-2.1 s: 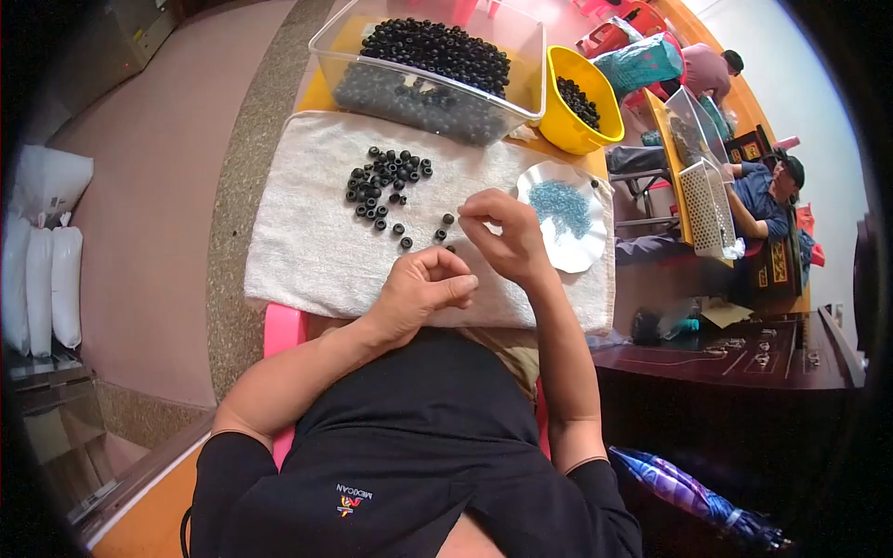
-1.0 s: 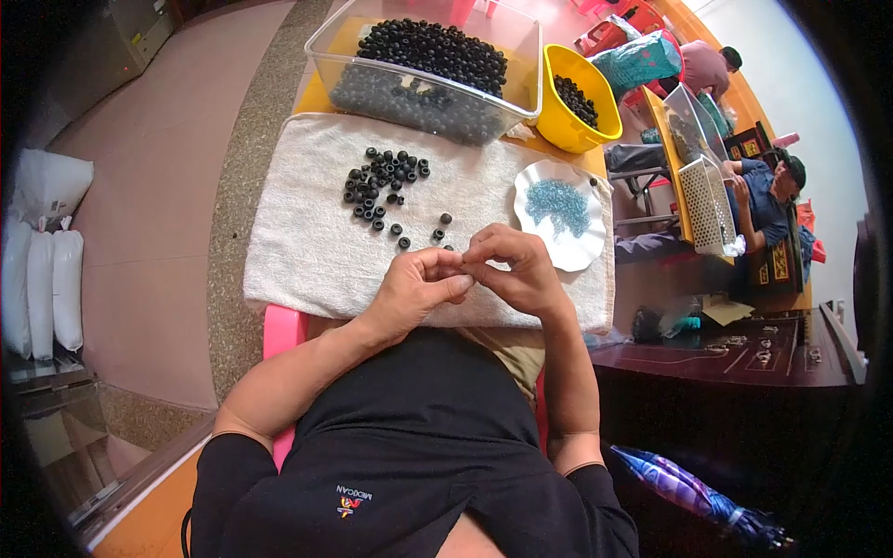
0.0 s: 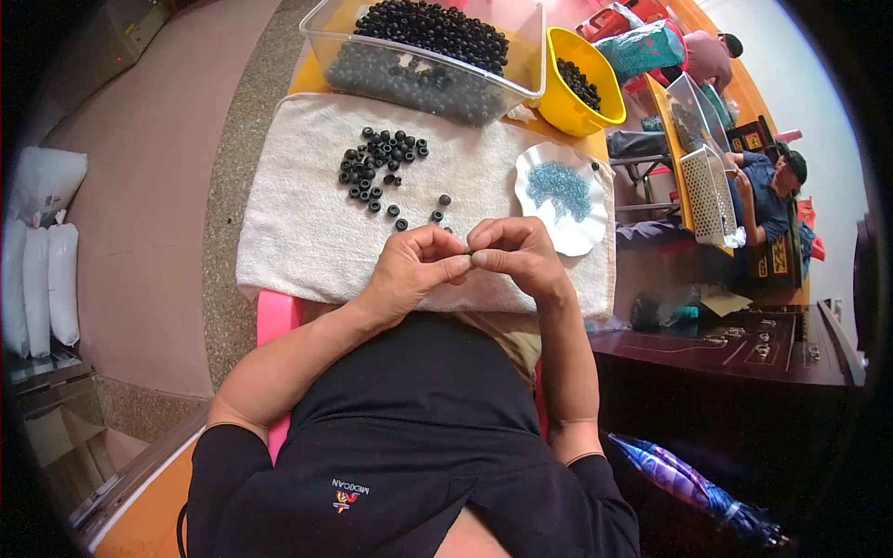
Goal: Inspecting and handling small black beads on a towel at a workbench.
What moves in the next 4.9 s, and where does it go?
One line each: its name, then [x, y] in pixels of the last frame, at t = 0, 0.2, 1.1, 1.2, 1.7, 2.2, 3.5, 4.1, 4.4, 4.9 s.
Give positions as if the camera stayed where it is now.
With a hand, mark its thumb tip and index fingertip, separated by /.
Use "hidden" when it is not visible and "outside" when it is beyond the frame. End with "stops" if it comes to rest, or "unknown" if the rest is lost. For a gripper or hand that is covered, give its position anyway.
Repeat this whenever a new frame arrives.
black bead: [470, 255] [468, 254] [458, 239] [459, 237] [459, 236] [456, 239] [465, 249] [460, 243] stops
left hand: [463, 262]/[464, 255] [462, 261]/[463, 254] [452, 246]/[452, 240] [452, 246]/[452, 240] [452, 242]/[448, 237] [448, 243]/[444, 235] [462, 260]/[461, 253] [457, 255]/[458, 245] [458, 254]/[458, 244] [455, 250]/[451, 241]
right hand: [479, 258]/[478, 249] [478, 258]/[473, 249] [470, 251]/[465, 234] [468, 255]/[466, 232] [460, 257]/[465, 225] [456, 257]/[462, 232] [471, 258]/[466, 248] [467, 247]/[463, 237] stops

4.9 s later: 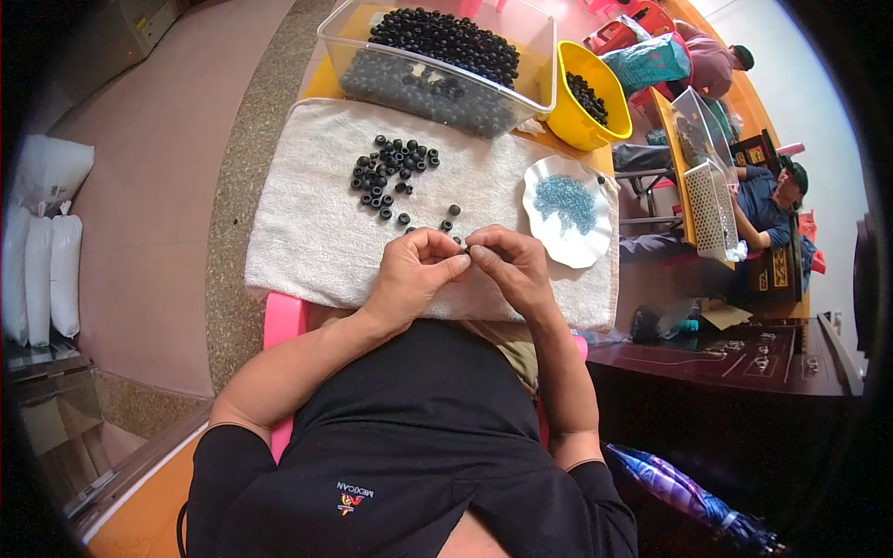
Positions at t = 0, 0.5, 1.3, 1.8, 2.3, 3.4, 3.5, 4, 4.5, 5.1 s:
black bead: [466, 250] [467, 250] [466, 253] [469, 257] hidden [472, 256] [478, 251] [621, 109] hidden hidden
left hand: [464, 259]/[460, 250] [464, 259]/[459, 251] [462, 256]/[458, 249] [461, 261]/[455, 252] [464, 265]/[454, 261] [466, 259]/[456, 260] [466, 256]/[456, 259] [468, 260]/[459, 261] [451, 242]/[444, 246] [379, 192]/[363, 188]
right hand: [473, 254]/[469, 246] [480, 251]/[478, 236] [470, 269]/[473, 249] [467, 268]/[472, 242] [469, 276]/[468, 249] [467, 270]/[474, 241] [477, 260]/[485, 235] [628, 114]/[635, 102] [485, 215]/[482, 194] [454, 218]/[441, 199]

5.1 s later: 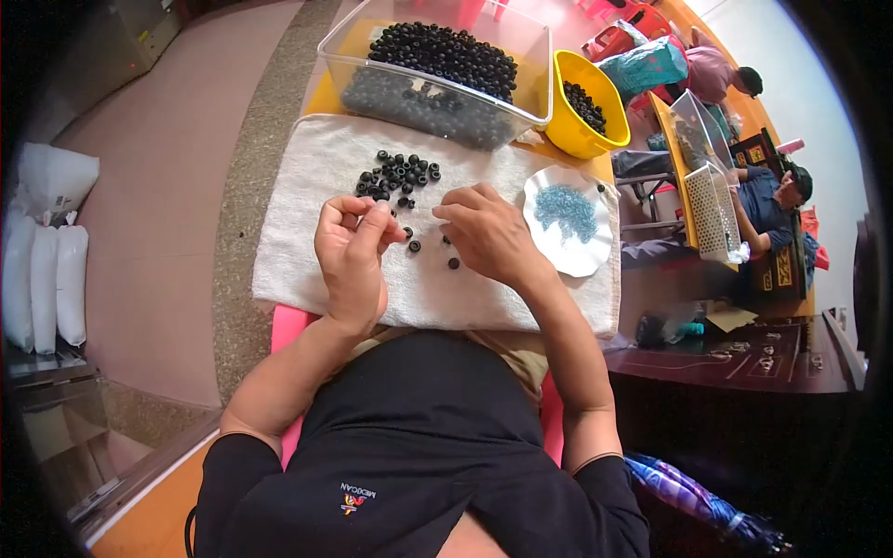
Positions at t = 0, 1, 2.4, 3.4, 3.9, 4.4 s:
black bead: [446, 239] [446, 239] [454, 251] [456, 255] [456, 257] [462, 267]
left hand: [382, 207]/[366, 203] [388, 203]/[376, 203] [445, 249]/[445, 239] [449, 251]/[444, 243] [448, 254]/[444, 247] [457, 262]/[453, 255]
right hand: [455, 230]/[442, 212] [466, 229]/[454, 213] [463, 257]/[457, 240] [459, 263]/[467, 237] [459, 268]/[467, 242] [571, 260]/[574, 247]

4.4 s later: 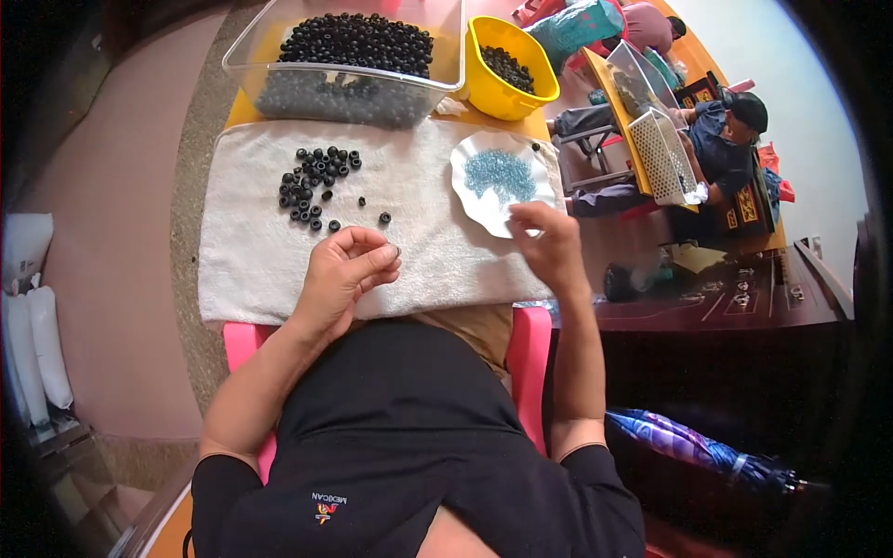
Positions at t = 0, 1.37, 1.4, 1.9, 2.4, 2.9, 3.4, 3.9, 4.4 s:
black bead: [396, 252] [411, 270] [412, 269] [414, 276] [422, 275] hidden hidden hidden hidden
left hand: [388, 249]/[384, 242] [403, 265]/[399, 258] [403, 265]/[399, 258] [406, 273]/[404, 268] [413, 277]/[411, 272] [410, 274]/[410, 270] [402, 259]/[400, 258] stops
right hand: [512, 226]/[513, 212] [436, 260]/[428, 251] [428, 265]/[422, 255] [423, 279]/[418, 276] [427, 275]/[423, 275] [424, 272]/[418, 273] [415, 269]/[408, 252] [409, 213]/[407, 202] [369, 208]/[365, 206]

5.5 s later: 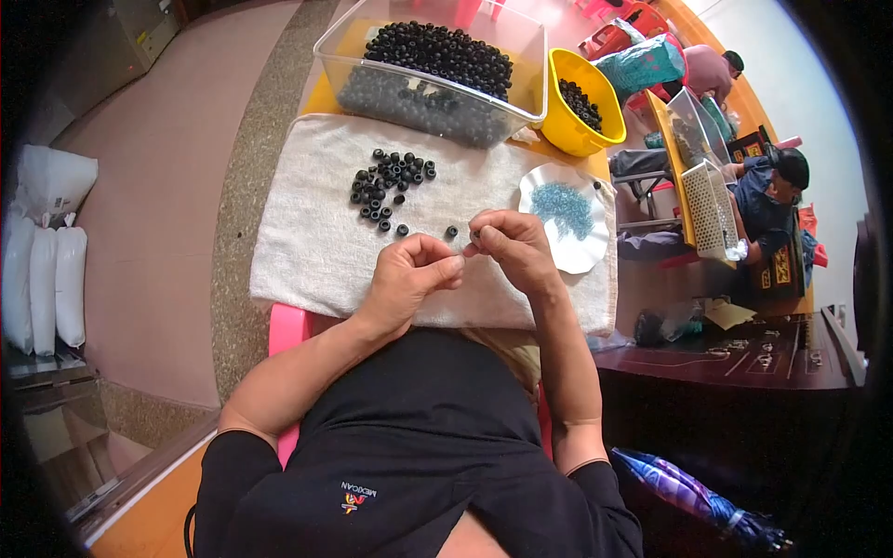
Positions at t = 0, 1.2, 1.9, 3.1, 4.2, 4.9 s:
black bead: hidden [470, 276] [469, 274] [456, 248] hidden hidden
small black bead insert: [476, 234] [473, 270] hidden hidden hidden hidden
left hand: [455, 260]/[451, 256] [468, 278]/[462, 269] [465, 279]/[452, 270] [449, 255]/[438, 251] stops
right hand: [485, 232]/[474, 229] [483, 272]/[478, 267] [474, 273]/[471, 274] [459, 264]/[463, 238] [451, 266]/[460, 244] [617, 126]/[628, 116]

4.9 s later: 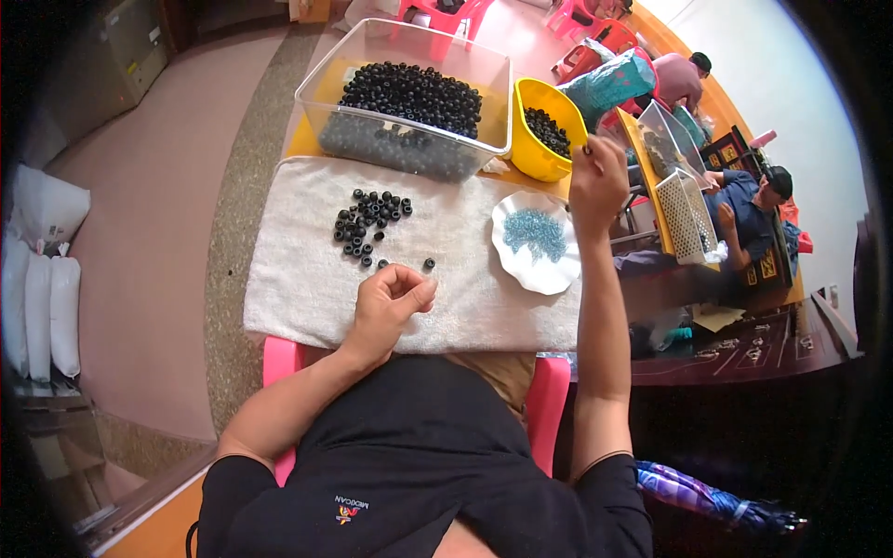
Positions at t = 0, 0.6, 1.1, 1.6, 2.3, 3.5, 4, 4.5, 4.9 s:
black bead: [428, 264] [428, 264] [428, 262] [427, 278] [430, 283] stops
left hand: [430, 285]/[425, 288] [411, 268]/[408, 267] [395, 255]/[391, 255] [423, 280]/[419, 274] [424, 280]/[420, 277] [425, 282]/[425, 279] stops
right hand: [580, 148]/[589, 138] [472, 251]/[472, 237] [439, 272]/[436, 257] [429, 290]/[430, 275] [430, 295]/[435, 283] [438, 291]/[435, 284] stops

